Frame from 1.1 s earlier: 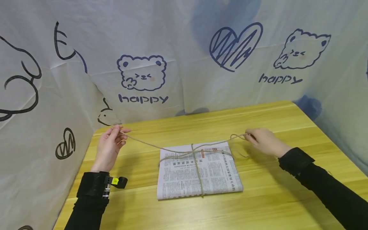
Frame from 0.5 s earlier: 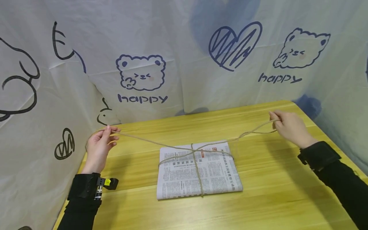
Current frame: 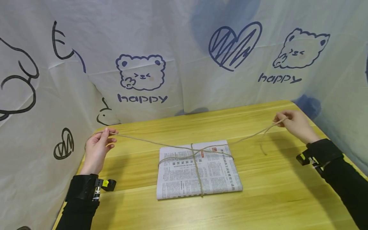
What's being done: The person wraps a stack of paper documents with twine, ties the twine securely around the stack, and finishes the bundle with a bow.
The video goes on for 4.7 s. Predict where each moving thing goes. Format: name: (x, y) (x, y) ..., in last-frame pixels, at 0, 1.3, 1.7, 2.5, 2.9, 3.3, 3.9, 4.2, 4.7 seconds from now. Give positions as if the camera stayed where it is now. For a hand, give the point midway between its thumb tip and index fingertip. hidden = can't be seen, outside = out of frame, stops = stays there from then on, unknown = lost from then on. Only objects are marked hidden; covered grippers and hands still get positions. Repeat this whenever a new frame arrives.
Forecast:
left hand: (115, 129) (119, 157) (119, 163) (148, 152) (158, 150) (137, 131) (115, 125) (136, 128) (154, 137)
right hand: (271, 115) (227, 141) (228, 143) (232, 142) (224, 144) (220, 149) (218, 151) (202, 161) (195, 169)

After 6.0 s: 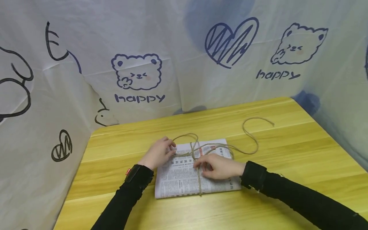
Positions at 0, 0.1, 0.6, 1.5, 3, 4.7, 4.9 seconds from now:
left hand: (174, 147) (176, 150) (177, 151) (182, 150) (185, 151) (154, 130) (141, 130)
right hand: (196, 167) (196, 167) (195, 166) (201, 162) (227, 164) unknown

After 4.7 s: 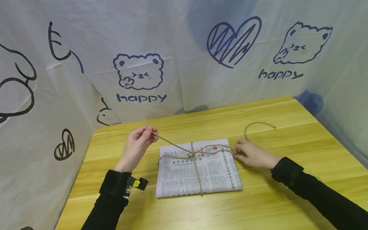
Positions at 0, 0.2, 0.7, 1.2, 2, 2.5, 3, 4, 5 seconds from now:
left hand: (155, 130) (143, 130) (127, 136) (129, 155) (181, 175) (176, 177) (161, 164) (160, 172) (167, 196)

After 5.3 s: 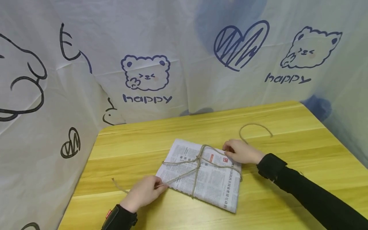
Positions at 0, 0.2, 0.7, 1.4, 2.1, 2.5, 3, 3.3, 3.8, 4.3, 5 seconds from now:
length of brown twine: (200, 158) (202, 159) (203, 163) (201, 162) (200, 162) (201, 163) (200, 163) (200, 164) (200, 163) (201, 164) (201, 166)
left hand: (163, 185) (164, 169) (170, 161) (158, 157) (139, 167) (139, 169) (141, 170) (156, 163) (171, 168) (164, 167) (164, 169)
right hand: (220, 150) (224, 160) (223, 172) (232, 151) (242, 157) (244, 158) (243, 159) (230, 155) (220, 160) (228, 160) (231, 163)

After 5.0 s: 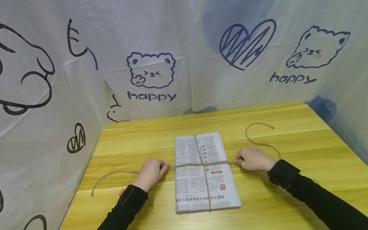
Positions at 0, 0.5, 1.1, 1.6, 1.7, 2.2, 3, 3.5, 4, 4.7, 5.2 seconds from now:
length of brown twine: (204, 164) (201, 164) (201, 164) (201, 164) (201, 164) (201, 164) (202, 164) (202, 163) (202, 164) (202, 156) (202, 156)
left hand: (167, 166) (156, 157) (127, 170) (137, 162) (143, 160) (158, 158) (174, 124) (176, 120) (175, 109) (193, 123) (189, 115)
right hand: (234, 161) (241, 150) (260, 149) (247, 146) (245, 145) (239, 144) (226, 113) (220, 109) (211, 122) (204, 124) (206, 121)

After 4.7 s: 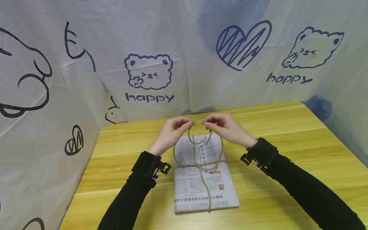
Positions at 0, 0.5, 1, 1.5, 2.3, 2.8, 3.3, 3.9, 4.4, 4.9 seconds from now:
left hand: (191, 123) (187, 116) (196, 128) (194, 135) (191, 126) (188, 130) (177, 120) (187, 131) (203, 155) (195, 145)
right hand: (202, 124) (203, 121) (203, 116) (203, 121) (202, 123) (203, 123) (202, 122) (202, 117) (202, 117) (201, 120)

